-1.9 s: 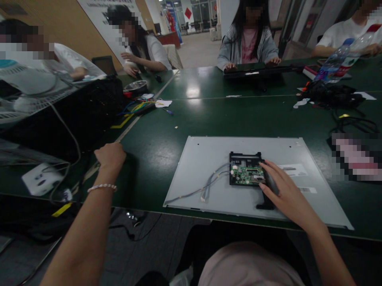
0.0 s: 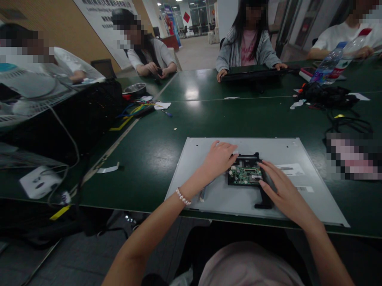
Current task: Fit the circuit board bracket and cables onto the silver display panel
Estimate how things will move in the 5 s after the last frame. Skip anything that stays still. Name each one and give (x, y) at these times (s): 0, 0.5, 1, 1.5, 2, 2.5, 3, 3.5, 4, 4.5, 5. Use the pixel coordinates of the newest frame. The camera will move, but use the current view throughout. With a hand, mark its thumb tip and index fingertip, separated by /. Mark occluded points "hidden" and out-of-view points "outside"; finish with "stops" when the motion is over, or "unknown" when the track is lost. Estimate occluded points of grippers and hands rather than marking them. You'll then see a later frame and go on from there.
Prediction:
black circuit board bracket with cables: (245, 172) (239, 171) (235, 172) (233, 173) (234, 172) (232, 173) (234, 168) stops
long white tape strip: (108, 168) (108, 168) (136, 170) (165, 171) (197, 173) (197, 181) (196, 183) (199, 181) (200, 175) (201, 174) (205, 179)
short white tape piece: (235, 152) (226, 152) stops
left hand: (236, 155)/(236, 150) (154, 149)/(149, 147) unknown
right hand: (262, 183)/(259, 165) (256, 183)/(254, 165) (253, 184)/(251, 165) (251, 185)/(249, 166) (253, 184)/(250, 166) (252, 185)/(248, 167) (213, 190)/(206, 190) (213, 198)/(206, 196) (202, 228)/(205, 191) (206, 219)/(206, 192) (213, 221)/(210, 196)

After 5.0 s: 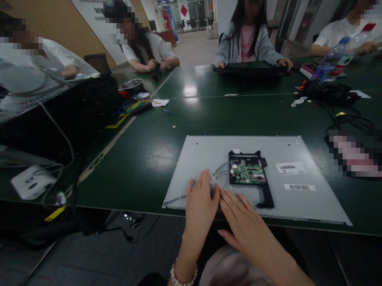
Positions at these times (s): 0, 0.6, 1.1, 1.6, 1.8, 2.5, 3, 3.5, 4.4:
silver display panel: (249, 176) (249, 176) (249, 176) (249, 176) (249, 175) (245, 174) (239, 173) (232, 172) (215, 168)
left hand: (215, 186)/(211, 173) (216, 188)/(214, 178) (215, 184)/(211, 172) (187, 181)/(183, 171) (190, 186)/(188, 175) (190, 184)/(188, 172) (186, 183)/(182, 171) (191, 184)/(188, 171) (213, 194)/(215, 180)
right hand: (220, 226)/(216, 199) (231, 228)/(221, 205) (303, 188)/(300, 165) (328, 176)/(334, 162) (326, 173)/(326, 161) (330, 170)/(324, 161) (324, 170)/(317, 161) (312, 171)/(306, 161) (278, 177)/(272, 164)

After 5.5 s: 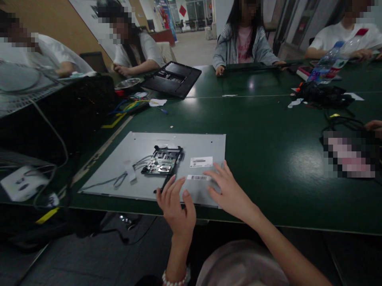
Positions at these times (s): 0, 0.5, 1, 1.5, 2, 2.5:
black circuit board bracket with cables: (163, 163) (164, 161) (150, 155) (120, 142) (158, 159) (122, 147)
long white tape strip: (131, 172) (131, 172) (126, 167) (118, 162) (107, 156) (90, 153)
left hand: (185, 193)/(186, 181) (179, 170)/(171, 159) (158, 163)/(156, 156) (129, 150)/(125, 143) (166, 171)/(164, 164) (132, 153)/(127, 150)

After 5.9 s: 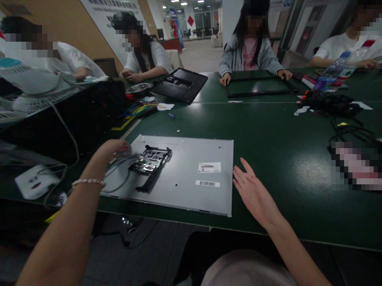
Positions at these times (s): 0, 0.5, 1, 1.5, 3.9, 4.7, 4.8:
silver display panel: (174, 172) (175, 172) (181, 173) (185, 174) (219, 181) (226, 182) (227, 182)
left hand: (128, 144)/(129, 144) (129, 141)/(130, 143) (130, 147)/(133, 146) (131, 146)/(134, 145) (153, 153)/(160, 151) (157, 159)/(162, 156) (158, 159)/(163, 156)
right hand: (246, 172)/(243, 159) (253, 168)/(246, 159) (258, 170)/(249, 160) (264, 170)/(254, 160) (304, 184)/(308, 169) (296, 179)/(307, 166) (297, 178)/(307, 166)

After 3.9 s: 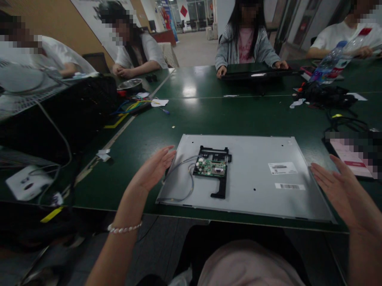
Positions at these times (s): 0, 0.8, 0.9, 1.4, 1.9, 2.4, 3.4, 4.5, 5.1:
silver display panel: (241, 176) (248, 175) (249, 175) stops
black circuit board bracket with cables: (212, 164) (212, 164) (212, 164) (212, 164) (212, 164) (214, 168) (237, 171) (248, 169) (247, 177)
left hand: (170, 150)/(174, 147) (176, 155)/(179, 152) (177, 155)/(180, 152) (180, 157)/(182, 152) (192, 170)/(189, 152) (198, 180)/(207, 155) (224, 186)/(228, 166) (235, 184)/(237, 164) (234, 189)/(236, 167)
right hand: (332, 174)/(332, 159) (327, 169)/(330, 157) (326, 169)/(330, 157) (320, 170)/(327, 157) (301, 171)/(310, 156) (233, 184)/(232, 166) (251, 183)/(248, 168) (262, 180)/(260, 172) (263, 185)/(259, 174)

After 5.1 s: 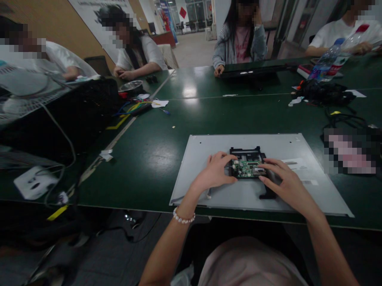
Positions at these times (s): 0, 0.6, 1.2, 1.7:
left hand: (236, 181)/(237, 161) (234, 178)/(231, 146) (228, 178)/(227, 147) (232, 176)/(232, 151)
right hand: (262, 176)/(259, 166) (261, 173)/(263, 157) (257, 176)/(260, 157) (253, 175)/(253, 159)

